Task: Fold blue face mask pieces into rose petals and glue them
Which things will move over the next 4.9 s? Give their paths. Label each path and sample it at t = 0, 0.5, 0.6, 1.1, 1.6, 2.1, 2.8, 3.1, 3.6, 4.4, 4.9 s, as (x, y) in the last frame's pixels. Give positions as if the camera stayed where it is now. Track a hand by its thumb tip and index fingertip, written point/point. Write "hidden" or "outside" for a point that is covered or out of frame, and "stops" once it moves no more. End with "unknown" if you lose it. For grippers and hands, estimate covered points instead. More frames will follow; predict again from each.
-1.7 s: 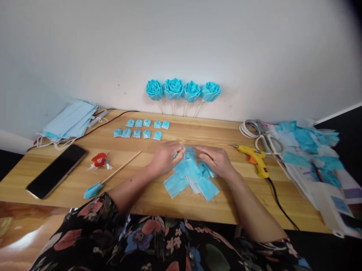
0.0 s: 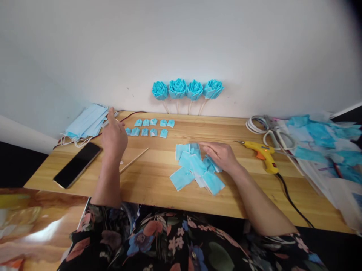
bunch of blue mask scraps: (214, 183) (214, 183) (214, 183) (214, 183) (214, 183) (213, 183) (227, 161) (216, 159) (243, 153) (225, 167) (228, 167)
left hand: (121, 125)/(113, 109) (133, 129)/(129, 112) (137, 129)/(135, 112) (154, 130)/(156, 116) (181, 153)/(186, 150) (201, 166)/(201, 165) (196, 169)/(201, 165) (201, 181)/(204, 175) (200, 174)/(204, 170) (194, 163)/(200, 164) (196, 162)/(196, 165)
right hand: (204, 147)/(197, 145) (204, 146)/(197, 144) (204, 146)/(197, 144) (202, 147)/(198, 148) (207, 143)/(210, 152) (210, 178)/(208, 165) (228, 158)/(223, 156) (211, 161)/(212, 149) (238, 149)/(234, 139) (211, 171)/(212, 168) (214, 168)/(213, 161)

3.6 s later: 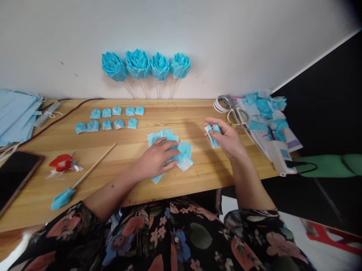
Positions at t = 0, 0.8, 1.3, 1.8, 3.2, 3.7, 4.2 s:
bunch of blue mask scraps: (213, 135) (199, 150) (201, 150) hidden hidden (275, 112) (275, 112)
blue mask scrap: (157, 178) (157, 178) (157, 178) (153, 182) hidden (278, 118) hidden
left hand: (176, 161)/(180, 155) (170, 151)/(176, 151) (171, 149)/(172, 152) (170, 151)/(170, 155) (163, 139)/(167, 134) (162, 135)/(161, 128) (164, 137)/(162, 125)
right hand: (208, 130)/(205, 121) (187, 155)/(188, 152) (189, 152)/(188, 145) (157, 187)/(162, 191) unknown

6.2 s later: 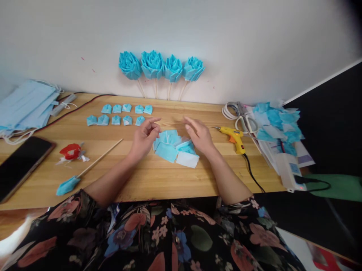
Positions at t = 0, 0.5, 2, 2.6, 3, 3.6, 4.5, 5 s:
blue mask rectangle: hidden hidden (193, 114) (188, 131) (190, 133) (192, 135) stops
blue and white mask rectangle: hidden hidden hidden (173, 141) (162, 135) (183, 119) (174, 122) (173, 127)
left hand: (159, 129)/(160, 120) (161, 132)/(165, 123) (162, 135)/(168, 135) (163, 134)/(169, 135) (174, 154)/(181, 154) (168, 140)/(176, 142) (169, 137)/(173, 131) (163, 123)/(164, 123)
right hand: (186, 125)/(181, 118) (181, 147)/(183, 145) (201, 110)/(202, 108) (181, 122)/(176, 118) (165, 127)/(166, 131) (192, 115)/(188, 107) (188, 116)/(183, 110) (189, 117)/(183, 110)

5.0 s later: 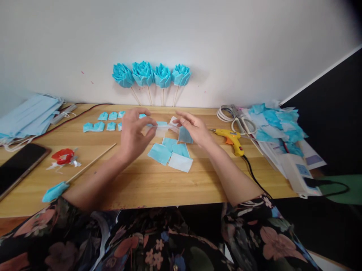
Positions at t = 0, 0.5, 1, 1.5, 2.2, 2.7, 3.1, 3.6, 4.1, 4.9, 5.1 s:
blue and white mask rectangle: (162, 127) (157, 126) (148, 125) stops
white-backed mask rectangle: hidden hidden hidden hidden hidden hidden (166, 137) (169, 133) (175, 127) (177, 123) (182, 119)
blue mask rectangle: hidden hidden hidden hidden hidden hidden (167, 147) (165, 145) (165, 137) stops
left hand: (153, 125)/(154, 125) (155, 123)/(156, 114) (160, 126)/(164, 117) (156, 142)/(165, 131) (172, 146)/(176, 147) (165, 152)/(167, 154) (162, 137)/(158, 142) (161, 143)/(161, 138) (157, 137)/(153, 140) (154, 133)/(155, 139) (152, 130)/(155, 136)
right hand: (180, 119)/(175, 113) (171, 140)/(170, 142) (175, 134)/(171, 125) (179, 126)/(175, 116) (174, 127)/(170, 117) (178, 120)/(172, 117) (172, 129)/(166, 133) (172, 128)/(173, 130) (181, 121)/(178, 118) (183, 117)/(182, 122) (189, 112)/(190, 117)

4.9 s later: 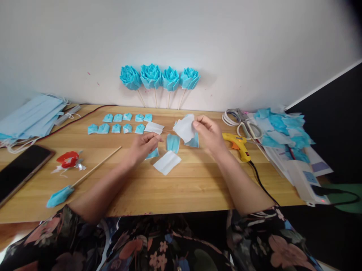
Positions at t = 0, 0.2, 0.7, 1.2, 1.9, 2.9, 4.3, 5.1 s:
blue and white mask petal piece: (177, 125) (177, 125) (177, 125) (177, 125) (177, 125) (177, 125) (177, 125) (187, 123)
blue and white mask rectangle: (154, 128) (154, 128) (154, 128) (154, 128) (154, 128) (154, 128) (156, 129) (170, 136)
white-backed mask rectangle: (167, 163) (167, 163) (167, 155) (168, 148) (164, 148) (195, 151) (192, 177) (192, 177)
white-backed mask rectangle: (185, 128) (191, 124) (180, 134) (201, 155) hidden (203, 160) stops
left hand: (162, 137)/(162, 143) (160, 134)/(162, 141) (173, 153)/(174, 137) (167, 145)/(166, 130) (164, 141)/(164, 128) (159, 135)/(161, 128) (152, 134)/(157, 131) (163, 131)/(159, 132)
right hand: (192, 122)/(190, 126) (199, 117)/(199, 122) (187, 123)/(187, 129) (205, 149)/(202, 141) (172, 160)/(164, 135) (199, 146)/(200, 148) (197, 128)/(190, 119) (194, 123)/(189, 115)

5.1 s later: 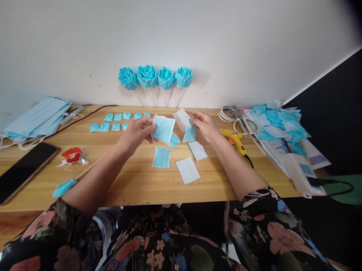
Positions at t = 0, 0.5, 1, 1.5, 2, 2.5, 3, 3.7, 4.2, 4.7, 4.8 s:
blue and white mask petal piece: (182, 119) (181, 118) (170, 125) (166, 128) (172, 131) (172, 134) (166, 131) (169, 138) (169, 129) (168, 132) (169, 132)
blue and white mask rectangle: (163, 129) (159, 141) stops
left hand: (159, 126)/(156, 128) (157, 132)/(158, 125) (173, 127)/(170, 125) (166, 131)/(164, 123) (167, 133)/(166, 118) (168, 132)/(165, 116) (161, 129)/(157, 111) (165, 133)/(165, 115) (160, 127)/(158, 117) (171, 133)/(167, 135) (168, 131)/(166, 135)
right hand: (190, 119)/(184, 112) (188, 118)/(182, 111) (180, 124)/(176, 115) (184, 123)/(178, 113) (175, 129)/(173, 129) (176, 131)/(174, 129) (184, 126)/(181, 120) (172, 135)/(169, 133) (178, 129)/(178, 132) (172, 133)/(173, 137) (172, 132)/(174, 136)

